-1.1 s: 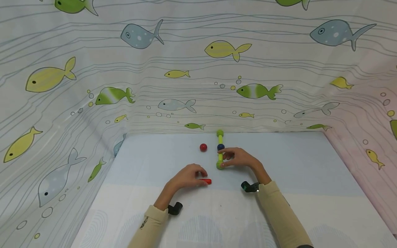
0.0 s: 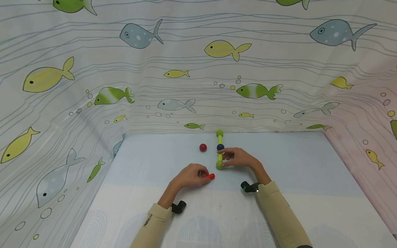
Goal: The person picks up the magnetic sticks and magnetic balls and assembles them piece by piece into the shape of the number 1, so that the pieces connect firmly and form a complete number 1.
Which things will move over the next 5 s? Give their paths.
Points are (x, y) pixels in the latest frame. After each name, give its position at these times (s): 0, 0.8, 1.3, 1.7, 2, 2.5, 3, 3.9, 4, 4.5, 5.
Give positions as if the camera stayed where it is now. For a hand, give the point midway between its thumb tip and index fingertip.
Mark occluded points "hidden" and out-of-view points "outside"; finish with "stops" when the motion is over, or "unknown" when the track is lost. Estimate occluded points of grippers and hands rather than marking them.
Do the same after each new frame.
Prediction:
red magnetic stick: (209, 177) (214, 173) (216, 172) (219, 174) stops
left hand: (205, 179) (211, 176) (213, 175) (215, 175) (217, 175) (215, 174) (205, 160) (199, 148) stops

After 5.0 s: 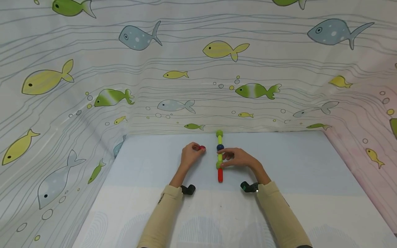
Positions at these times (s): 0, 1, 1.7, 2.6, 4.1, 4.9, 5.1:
red magnetic ball: (202, 149) (205, 165) (212, 179) (215, 184) stops
left hand: (198, 149) (202, 167) (209, 180) (213, 186) (214, 186) stops

